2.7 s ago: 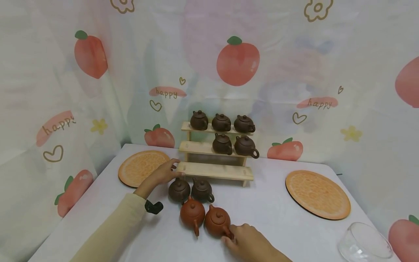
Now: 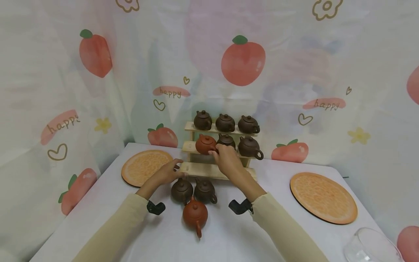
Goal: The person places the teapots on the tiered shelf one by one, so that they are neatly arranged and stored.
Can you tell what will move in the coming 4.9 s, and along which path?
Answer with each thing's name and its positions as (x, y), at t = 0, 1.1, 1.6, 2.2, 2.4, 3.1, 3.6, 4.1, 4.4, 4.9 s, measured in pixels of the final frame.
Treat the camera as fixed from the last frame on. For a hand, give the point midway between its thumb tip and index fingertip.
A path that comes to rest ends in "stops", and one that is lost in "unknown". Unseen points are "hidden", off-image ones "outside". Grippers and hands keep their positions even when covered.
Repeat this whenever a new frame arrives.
dark brown clay teapot: (205, 191) (205, 191) (205, 191) (205, 191) (205, 191) (204, 191) (213, 187) (237, 172) (246, 170) (249, 170)
right hand: (219, 154) (211, 150) (214, 157) (215, 189) (216, 200) (219, 199) (228, 196) (252, 182) (261, 181) (263, 180)

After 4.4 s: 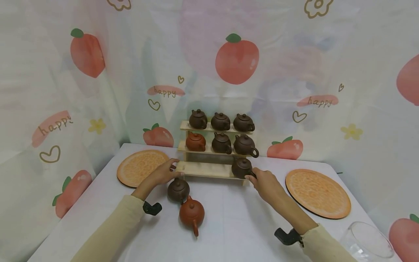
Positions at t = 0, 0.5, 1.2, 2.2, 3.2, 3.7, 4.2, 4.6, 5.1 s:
red clay teapot: (192, 213) (192, 213) (192, 213) (192, 212) (197, 213) (207, 205) (217, 177) (219, 168) (219, 167)
right hand: (256, 179) (259, 178) (261, 183) (206, 233) (216, 222) (225, 215) (233, 190) (234, 178) (234, 177)

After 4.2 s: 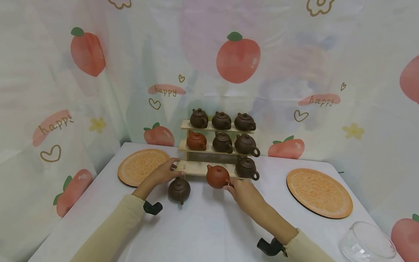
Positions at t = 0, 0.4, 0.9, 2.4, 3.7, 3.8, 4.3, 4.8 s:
red clay teapot: (218, 177) (219, 167) stops
dark brown clay teapot: (179, 191) (179, 191) (179, 191) (179, 191) (180, 191) (181, 191) (185, 192) (194, 185)
right hand: (234, 189) (235, 178) (235, 177) (215, 203) (196, 198) (196, 198) (203, 201) (210, 193)

